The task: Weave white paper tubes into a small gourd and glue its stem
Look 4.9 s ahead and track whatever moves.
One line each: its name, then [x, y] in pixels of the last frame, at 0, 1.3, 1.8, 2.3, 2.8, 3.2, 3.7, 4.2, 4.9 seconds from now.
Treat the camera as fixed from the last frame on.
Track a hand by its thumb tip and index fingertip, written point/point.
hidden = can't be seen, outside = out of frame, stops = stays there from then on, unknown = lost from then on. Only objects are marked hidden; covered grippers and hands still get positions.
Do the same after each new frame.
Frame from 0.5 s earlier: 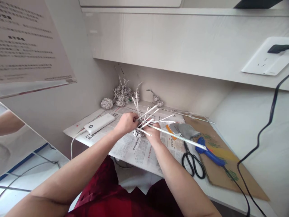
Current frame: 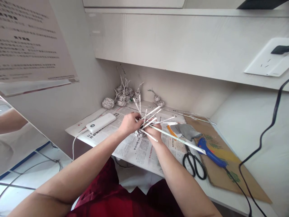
left hand: [142, 120]/[141, 121] [139, 122]/[142, 119] [139, 122]/[144, 120] [138, 121]/[141, 119] [139, 122]/[141, 120] [141, 122]/[142, 121] [135, 122]/[139, 118] [139, 128]/[140, 122] [146, 130]/[144, 119]

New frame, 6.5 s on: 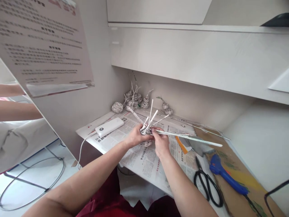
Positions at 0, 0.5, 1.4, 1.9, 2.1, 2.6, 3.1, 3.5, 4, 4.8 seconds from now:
left hand: [152, 137]/[149, 128] [148, 142]/[152, 126] [147, 128]/[149, 127] [149, 127]/[145, 124] [148, 129]/[145, 126] [143, 129]/[142, 128] [146, 132]/[145, 131] [146, 130]/[144, 128] stops
right hand: [152, 129]/[152, 128] [155, 131]/[157, 130] [153, 129]/[154, 129] [144, 135]/[148, 127] [145, 133]/[147, 126] [145, 135]/[144, 130] [151, 130]/[150, 133] [150, 132]/[149, 131] [150, 131]/[149, 131] [151, 131]/[151, 133]

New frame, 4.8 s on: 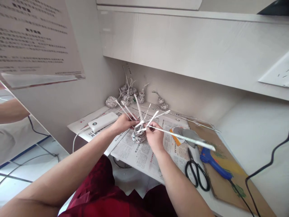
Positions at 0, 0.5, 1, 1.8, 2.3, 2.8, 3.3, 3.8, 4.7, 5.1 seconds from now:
right hand: [145, 125]/[145, 127] [141, 126]/[142, 122] [143, 125]/[144, 126] [144, 122]/[141, 124] [144, 128]/[141, 126] [144, 126]/[143, 124] [138, 132]/[136, 127] [136, 129]/[138, 126] [142, 128]/[142, 127] [142, 127]/[143, 125]

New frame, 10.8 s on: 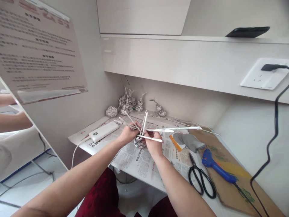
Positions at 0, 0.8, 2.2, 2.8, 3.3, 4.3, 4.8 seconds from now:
partly woven paper gourd with protruding white tubes: [140, 141] [152, 132] stops
left hand: [142, 130]/[140, 129] [154, 123]/[153, 124] [151, 125]/[151, 125] [151, 125]/[153, 124] [152, 125]/[153, 125] [154, 126]/[154, 126] [152, 125]/[153, 125]
right hand: [144, 130]/[145, 131] [157, 126]/[156, 128] [154, 127]/[153, 126] [153, 127]/[156, 126] stops

